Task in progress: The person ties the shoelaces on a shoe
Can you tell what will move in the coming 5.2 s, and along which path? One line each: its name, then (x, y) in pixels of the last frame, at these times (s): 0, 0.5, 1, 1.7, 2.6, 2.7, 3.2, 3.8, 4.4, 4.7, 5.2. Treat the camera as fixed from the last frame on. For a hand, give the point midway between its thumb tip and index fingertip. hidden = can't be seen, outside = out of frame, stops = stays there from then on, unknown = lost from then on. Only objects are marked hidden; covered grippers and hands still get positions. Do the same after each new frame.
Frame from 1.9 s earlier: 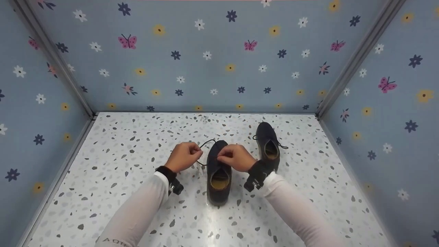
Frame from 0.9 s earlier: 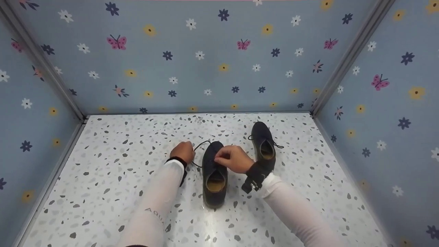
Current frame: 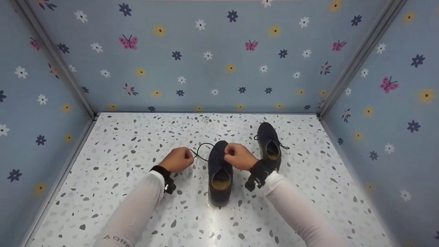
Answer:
black shoelace: (211, 157) (215, 158) (218, 163) (218, 163) (223, 159) stops
left hand: (186, 156) (201, 169) (222, 189) unknown
right hand: (222, 152) (220, 148) (222, 148) (223, 149) (221, 147) (221, 147) (221, 146) (228, 152) (220, 167) (222, 165) (227, 159)

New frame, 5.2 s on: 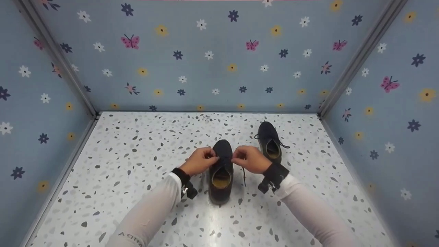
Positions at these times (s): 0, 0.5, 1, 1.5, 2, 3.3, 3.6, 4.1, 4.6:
right hand: (228, 157) (219, 153) (222, 153) stops

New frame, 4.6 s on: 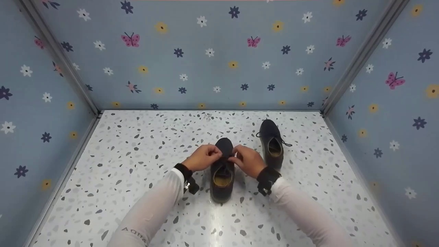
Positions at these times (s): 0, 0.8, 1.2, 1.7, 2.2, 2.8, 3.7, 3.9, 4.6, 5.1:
left hand: (216, 153) (214, 154) (209, 152) (201, 153) (200, 154) (198, 154) (193, 157) (194, 157) (199, 155) (202, 156)
right hand: (227, 153) (225, 167) (232, 159) (238, 156) (240, 154) (244, 155) (240, 159) (233, 167) (229, 165) (238, 170)

